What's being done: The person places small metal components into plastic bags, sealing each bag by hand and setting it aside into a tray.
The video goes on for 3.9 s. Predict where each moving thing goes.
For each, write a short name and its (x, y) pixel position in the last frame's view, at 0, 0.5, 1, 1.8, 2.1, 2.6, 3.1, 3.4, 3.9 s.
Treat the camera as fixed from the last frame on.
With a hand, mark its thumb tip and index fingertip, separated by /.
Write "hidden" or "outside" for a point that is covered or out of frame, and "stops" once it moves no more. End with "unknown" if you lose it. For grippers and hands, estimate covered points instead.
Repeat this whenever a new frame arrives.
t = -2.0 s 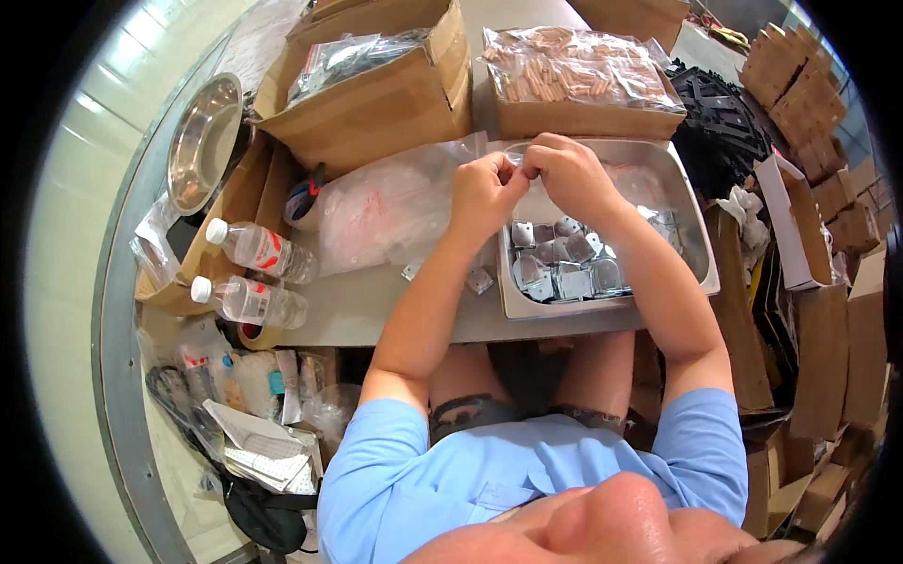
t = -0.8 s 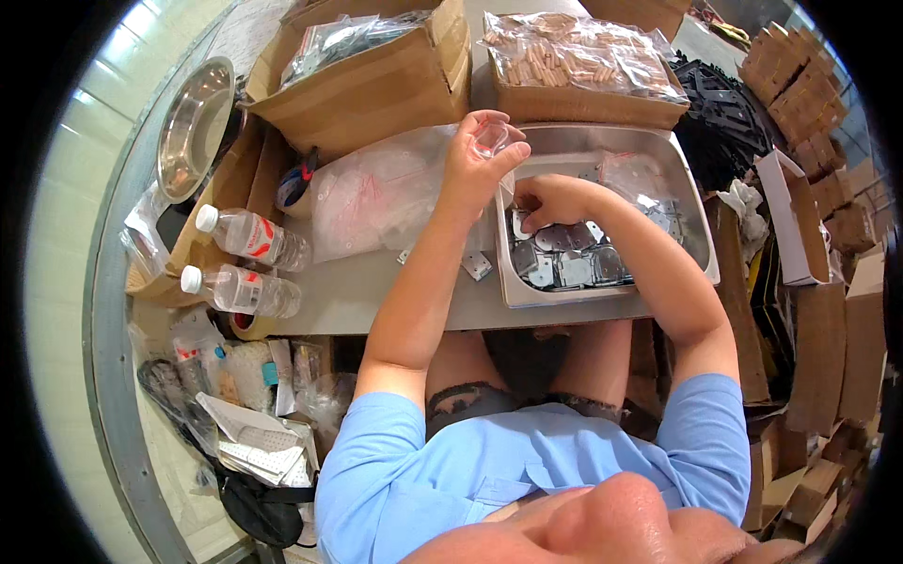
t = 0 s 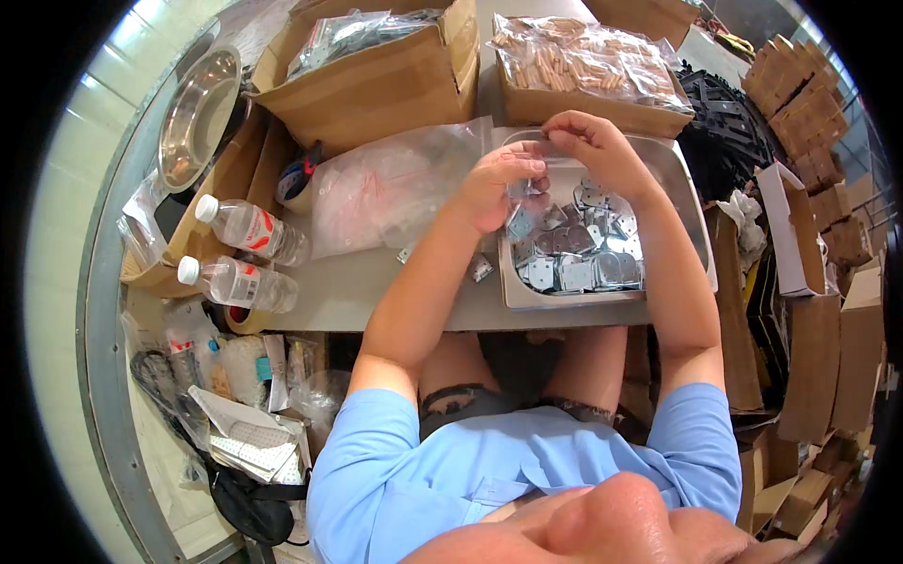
small silver metal plate: hidden hidden hidden hidden hidden (547, 232) (565, 142) (531, 178) (529, 180)
left hand: (540, 167)/(547, 153) (533, 161)/(538, 144) (529, 161)/(534, 145) (538, 173)/(537, 147) (540, 176)/(539, 149) (540, 178)/(538, 149) (545, 189)/(546, 155) (554, 212)/(559, 174) (549, 209)/(557, 180)
right hand: (555, 143)/(546, 131) (565, 217)/(560, 203) (540, 225)/(533, 207) (575, 251)/(560, 231) (575, 252)/(565, 229) (558, 245)/(546, 229) (562, 156)/(568, 148) (534, 182)/(538, 176) (529, 165)/(529, 163)

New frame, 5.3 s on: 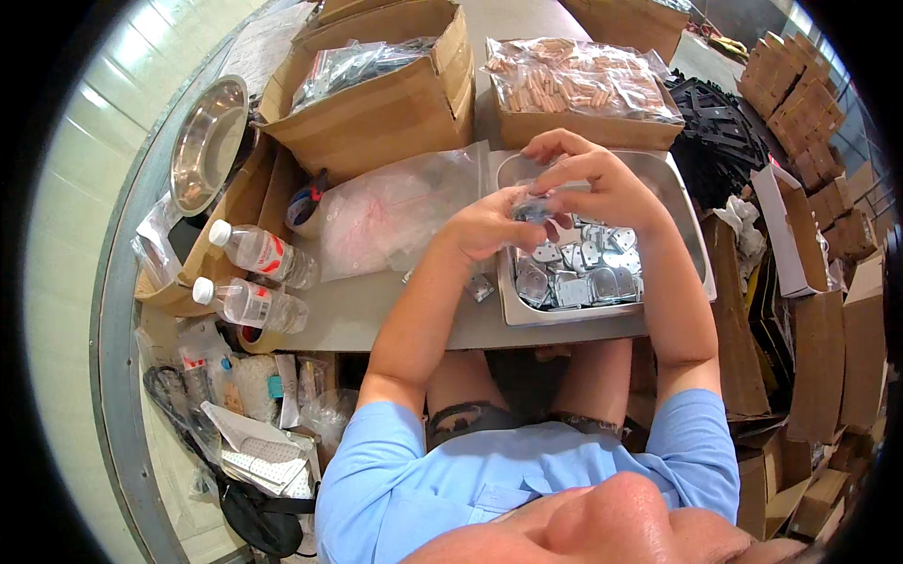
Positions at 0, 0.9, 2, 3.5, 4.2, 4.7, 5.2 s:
small clear zip bag: (531, 210) (535, 189) (534, 208) hidden hidden hidden hidden
small clear zip bag: hidden hidden hidden (579, 162) (541, 168) (524, 167) (532, 179)
left hand: (541, 236)/(559, 208) (551, 211)/(556, 188) (527, 179)/(532, 184) (545, 188)/(543, 175) (536, 176)/(511, 154) (530, 169)/(537, 176) (530, 170)/(531, 178)
right hand: (554, 210)/(536, 189) (556, 191)/(551, 183) (548, 190)/(552, 191) (596, 172)/(588, 155) (557, 176)/(561, 176) (548, 176)/(550, 169) (597, 159)/(601, 137)

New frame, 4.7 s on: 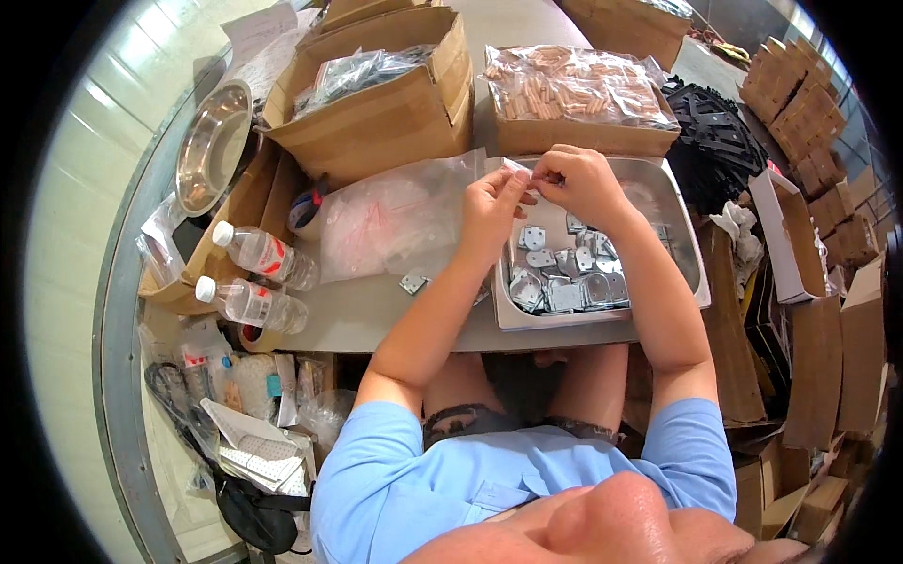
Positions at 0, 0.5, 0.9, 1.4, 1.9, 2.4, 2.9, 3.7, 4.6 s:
small clear zip bag: (519, 173) (527, 185) (525, 177) (525, 191) (536, 191) (506, 181) (528, 206) (505, 215) (526, 234)
small silver metal plate: (532, 238) (532, 238) (532, 238) (532, 238) (532, 238) (532, 246) (534, 177) (505, 234) (521, 255)
small silver metal plate: hidden hidden hidden hidden hidden hidden hidden (534, 276) (537, 176)
left hand: (524, 175)/(532, 183) (524, 176)/(526, 185) (526, 176)/(526, 186) (527, 193)/(519, 202) (530, 203)/(524, 164) (539, 197)/(518, 158) (549, 215)/(551, 192) (510, 179)/(516, 162) (551, 220)/(551, 197)
right hand: (542, 183)/(544, 175) (592, 165)/(596, 143) (538, 188)/(535, 174) (541, 184)/(530, 179) (531, 200)/(520, 176) (539, 265)/(533, 241) (541, 167)/(538, 159) (542, 284)/(527, 272) (537, 176)/(532, 159)

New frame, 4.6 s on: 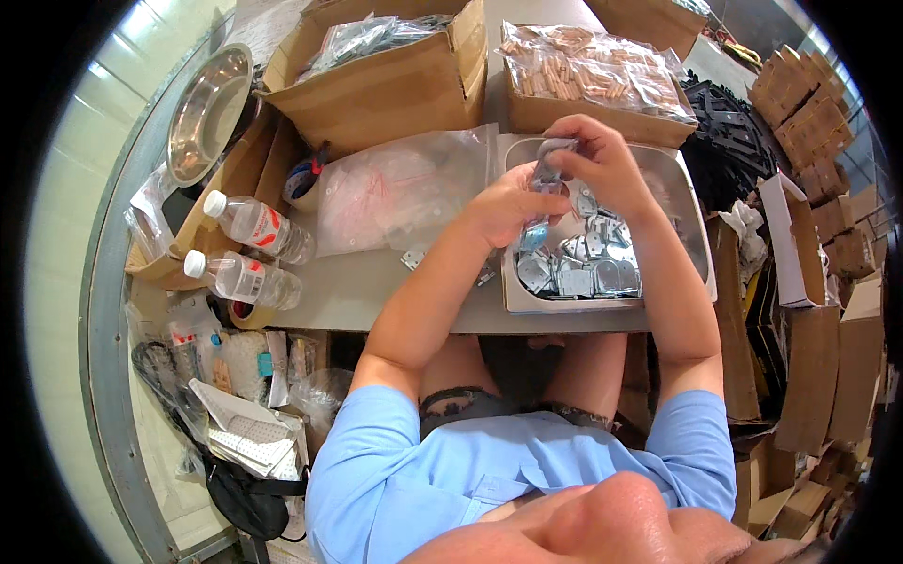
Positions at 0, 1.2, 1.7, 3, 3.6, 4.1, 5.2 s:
small clear zip bag: (538, 214) (505, 181) (507, 184) (536, 216) (549, 184) (546, 176) (540, 175)
small silver metal plate: (532, 235) (511, 207) (510, 214) hidden hidden hidden hidden
small silver metal plate: (553, 155) (500, 189) (505, 191) hidden hidden hidden hidden
small silver metal plate: hidden (533, 240) (531, 225) (541, 200) (547, 169) hidden hidden
left hand: (565, 201)/(565, 179) (521, 160)/(518, 135) (523, 160)/(521, 135) (552, 218)/(570, 173) (539, 161)/(539, 162) (540, 158)/(541, 162) (539, 153)/(530, 158)
right hand: (554, 155)/(549, 137) (545, 266)/(526, 238) (539, 252)/(528, 226) (560, 208)/(553, 197) (564, 177)/(569, 170) (560, 185)/(563, 182) (555, 167)/(560, 158)

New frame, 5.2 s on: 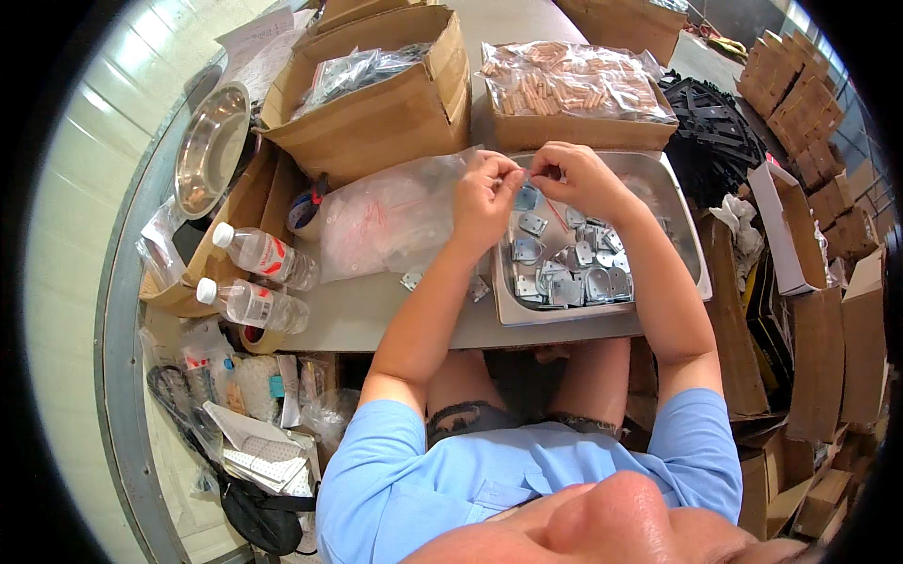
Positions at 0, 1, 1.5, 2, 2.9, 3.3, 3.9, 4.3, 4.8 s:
small clear zip bag: (525, 192) (430, 98) hidden hidden hidden hidden hidden hidden hidden
small clear zip bag: hidden (578, 192) (546, 170) (525, 174) (523, 169) (521, 185) (537, 190) (485, 167) (502, 177)
left hand: (522, 171)/(515, 176) (386, 84)/(396, 88) (523, 147)/(512, 138) (525, 175)/(528, 182) (525, 177)/(518, 180) (525, 191)/(517, 177) (534, 198)/(539, 157) (510, 172)/(486, 142) (528, 183)/(508, 149)
right hand: (539, 182)/(543, 173) (579, 206)/(574, 182) (557, 176)/(556, 167) (541, 167)/(537, 152) (538, 172)/(532, 165) (534, 183)/(522, 174) (528, 198)/(520, 176) (543, 241)/(535, 224) (554, 227)/(546, 211)

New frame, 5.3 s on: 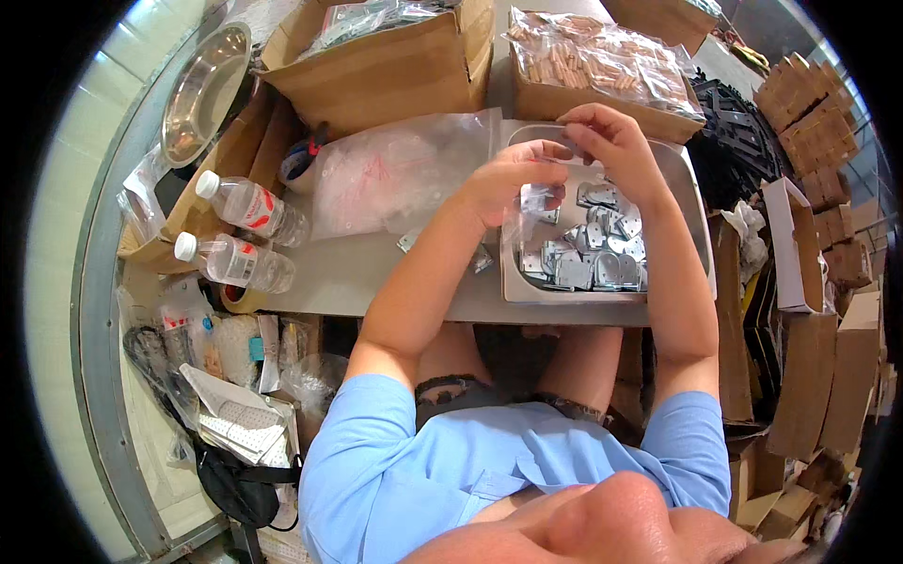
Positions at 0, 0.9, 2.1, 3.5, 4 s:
small clear zip bag: (536, 190) (519, 186) (520, 186) (538, 172) (508, 137)
small silver metal plate: (533, 200) (518, 202) (520, 202) (538, 191) (516, 162)
small silver metal plate: hidden hidden (544, 261) (536, 190) (515, 162)
left hand: (561, 171)/(570, 157) (535, 141)/(543, 127) (537, 145)/(540, 129) (545, 168)/(560, 153) (523, 133)/(520, 120)
right hand: (567, 143)/(558, 132) (584, 276)/(561, 264) (558, 267)/(539, 253) (576, 137)/(572, 127) (555, 216)/(549, 192)

